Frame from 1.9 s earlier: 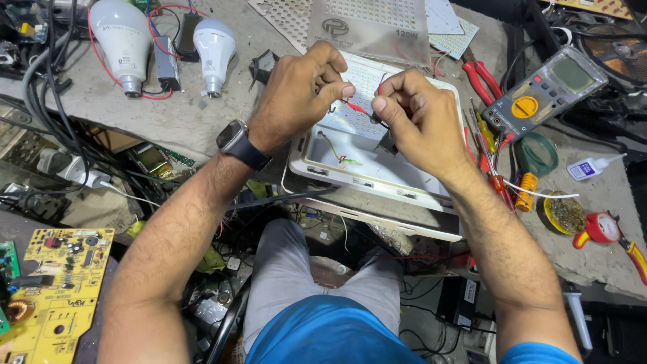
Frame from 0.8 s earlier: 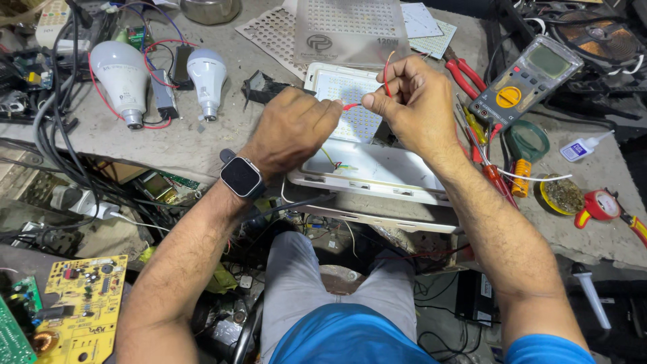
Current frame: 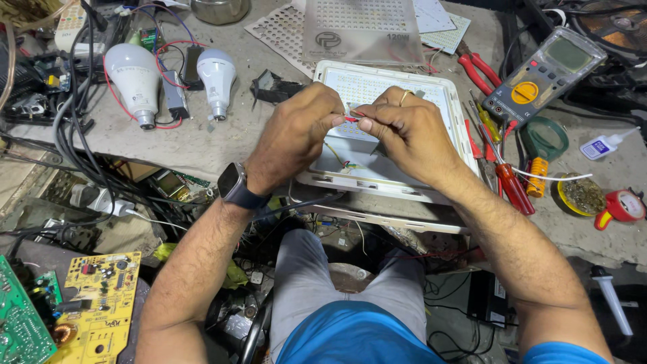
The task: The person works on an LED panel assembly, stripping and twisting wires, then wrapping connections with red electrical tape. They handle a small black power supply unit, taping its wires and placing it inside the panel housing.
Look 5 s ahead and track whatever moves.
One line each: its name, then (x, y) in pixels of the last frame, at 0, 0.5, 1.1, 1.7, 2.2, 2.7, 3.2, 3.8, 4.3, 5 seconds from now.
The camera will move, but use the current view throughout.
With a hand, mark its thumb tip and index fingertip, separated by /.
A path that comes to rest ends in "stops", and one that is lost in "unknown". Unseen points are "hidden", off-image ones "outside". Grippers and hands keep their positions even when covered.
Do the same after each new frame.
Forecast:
small black power supply unit: (399, 114) (409, 94) (411, 96) (418, 98) (417, 98) (416, 95) (408, 123) (399, 152) (405, 151) (406, 148)
thin red wire: (351, 119) (351, 124) (355, 123) (354, 123) (355, 130) (356, 123) (362, 121) (368, 120) stops
left hand: (343, 117)/(339, 113) (346, 112)/(340, 110) (343, 109)/(341, 104) (348, 123)/(345, 82) (351, 129)/(349, 117) (351, 121)/(354, 113) (358, 119)/(358, 112) (363, 110)/(355, 110) (362, 117)/(358, 113) (364, 112)/(362, 109)
right hand: (363, 123)/(360, 113) (359, 131)/(367, 118) (366, 142)/(374, 126) (364, 124)/(359, 119) (357, 133)/(358, 127) (361, 114)/(370, 124) (367, 115)/(372, 115) (376, 105)/(378, 108) (370, 115)/(375, 118) (372, 111)/(377, 118)

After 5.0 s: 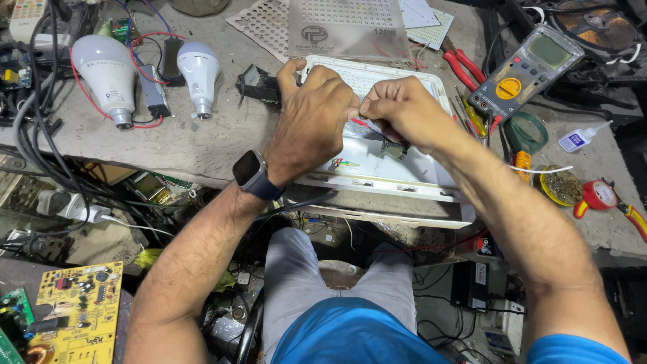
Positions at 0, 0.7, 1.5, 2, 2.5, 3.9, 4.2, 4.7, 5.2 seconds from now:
small black power supply unit: (395, 146) hidden hidden hidden (399, 139) (387, 145) (396, 139) (390, 131) (384, 125)
thin red wire: (360, 117) (357, 120) (357, 116) (355, 105) (361, 112) (351, 107) (357, 114) (355, 119) (332, 115)
left hand: (353, 110)/(351, 107) (352, 113)/(351, 112) (354, 102)/(351, 102) (350, 91)/(347, 91) (350, 99)/(354, 99) (349, 96)/(343, 91) (352, 100)/(351, 98) (351, 113)/(346, 112) (306, 117)/(305, 114)
right hand: (361, 109)/(365, 116) (369, 129)/(366, 108) (373, 114)/(374, 103) (363, 110)/(367, 93) (362, 102)/(371, 106) (364, 99)/(371, 93) (356, 103)/(364, 117) (354, 104)/(367, 106) (599, 184)/(612, 180)

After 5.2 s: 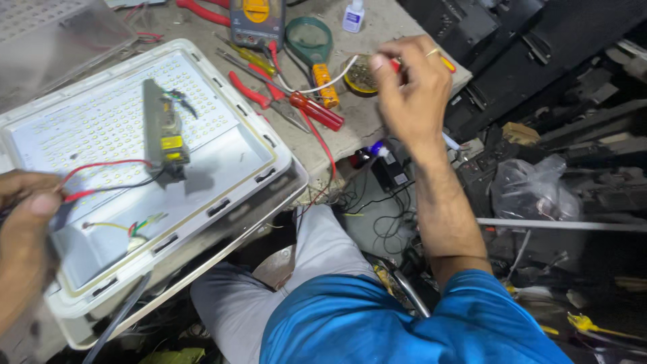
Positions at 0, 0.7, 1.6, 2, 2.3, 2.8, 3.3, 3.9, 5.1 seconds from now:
red electrical tape roll: (392, 66) (272, 53) hidden hidden hidden (14, 151) (11, 149) (53, 152) (73, 154)
small black power supply unit: (165, 129) (157, 126) (146, 148) (142, 153) (150, 146) (147, 146) (150, 143) (154, 162) (154, 103)
thin red wire: (89, 167) (78, 138) (51, 158) (51, 168) (61, 159) (65, 165) (61, 141) (50, 145) (85, 136)
left hand: (48, 199)/(51, 192) (65, 154)/(57, 147) (52, 159)/(14, 114) (51, 170)/outside (48, 152)/(19, 115) (58, 158)/outside (25, 173)/outside (13, 162)/outside (42, 139)/(34, 146)
right hand: (377, 59)/(383, 48) (276, 83)/(282, 71) (38, 154)/(20, 147) (37, 168)/(28, 157) (34, 166)/(27, 146) (49, 160)/(16, 147) outside/(35, 122) (84, 157)/(79, 113) (141, 195)/(140, 190)

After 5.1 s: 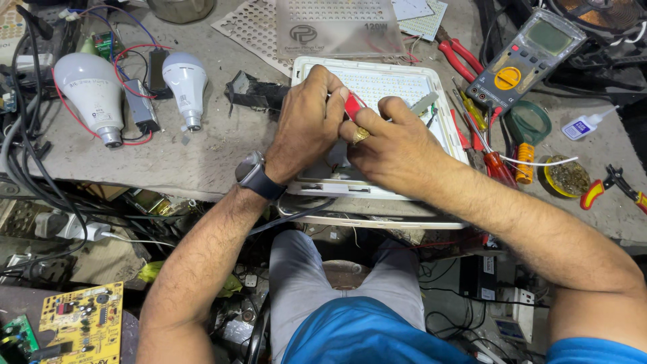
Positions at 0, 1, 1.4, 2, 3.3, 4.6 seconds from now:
red electrical tape roll: (353, 107) (340, 136) (359, 132) (360, 117) (356, 132) (351, 117)
small black power supply unit: (423, 107) (396, 137) (401, 161) (392, 170) stops
thin red wire: (362, 101) (356, 116) (341, 137) (336, 141) (338, 146) (373, 128)
left hand: (342, 88)/(332, 90) (331, 110)/(334, 113) (344, 107)/(336, 109) (336, 114)/(337, 119) (336, 126)/(337, 118) (341, 123)/(338, 118)
right hand: (358, 158)/(361, 154) (404, 154)/(397, 118) (398, 178)/(399, 132) (371, 138)/(357, 119) (366, 156)/(349, 114) (353, 151)/(348, 93)

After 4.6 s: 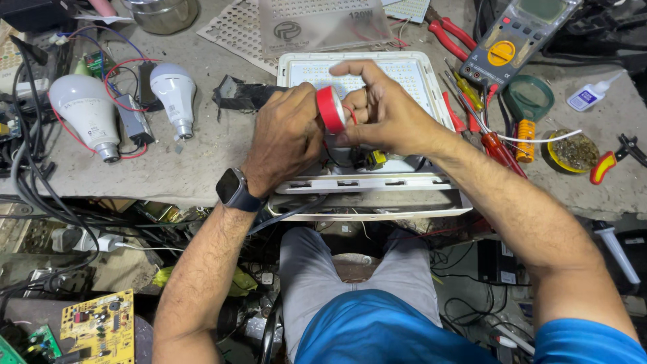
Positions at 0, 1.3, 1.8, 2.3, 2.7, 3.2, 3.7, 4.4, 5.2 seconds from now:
red electrical tape roll: (331, 109) (334, 129) (337, 113) (333, 104) (337, 117) (328, 86) (325, 122) (339, 84) (337, 106)
thin red wire: (354, 118) (349, 118) (359, 136) (358, 132) (356, 128) (355, 138) (350, 124) (356, 132) (360, 124)
left hand: (321, 116)/(317, 111) (321, 116)/(319, 113) (329, 122)/(325, 124) (323, 122)/(326, 113) (329, 118)/(326, 120) (327, 123)/(324, 117) (319, 123)/(325, 114) (332, 108)/(324, 92) (345, 120)/(339, 98)
right hand: (336, 144)/(325, 85) (328, 143)/(325, 134) (335, 98)/(349, 62) (328, 134)/(335, 72) (331, 99)/(334, 97) (327, 107)/(346, 68) (339, 160)/(346, 146) (349, 101)/(355, 74) (350, 98)/(351, 81)

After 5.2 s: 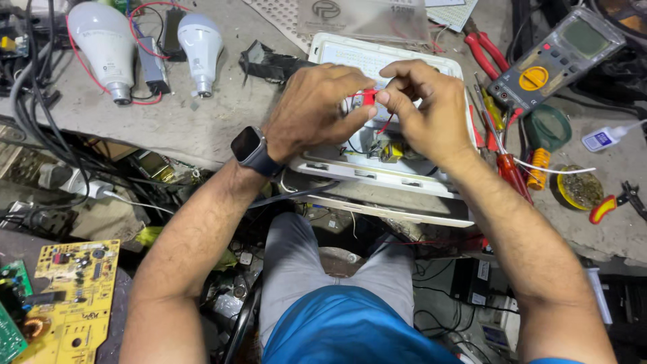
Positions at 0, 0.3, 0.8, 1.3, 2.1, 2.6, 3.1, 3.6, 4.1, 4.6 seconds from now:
red electrical tape roll: (367, 99) (355, 121) (372, 105) (356, 68) (357, 87) (362, 93) (365, 94) (344, 65) (354, 104) (354, 55)
thin red wire: (386, 122) (372, 96) (383, 123) (376, 99) (382, 124) (368, 89) (364, 90) stops
left hand: (373, 114)/(372, 91) (367, 106)/(375, 72) (360, 129)/(379, 64) (380, 89)/(362, 54) (366, 123)/(377, 75) (363, 70)/(360, 51) (376, 133)/(380, 70) (361, 71)/(348, 89) (365, 118)/(358, 89) (371, 86)/(368, 72)
right hand: (381, 94)/(387, 76) (377, 96)/(380, 92) (379, 91)/(376, 98) (380, 99)/(389, 105) (378, 95)/(382, 98) (385, 91)/(387, 95) (382, 78)/(379, 83) (376, 91)/(381, 93) (374, 88)/(380, 91) (367, 88)/(374, 89)

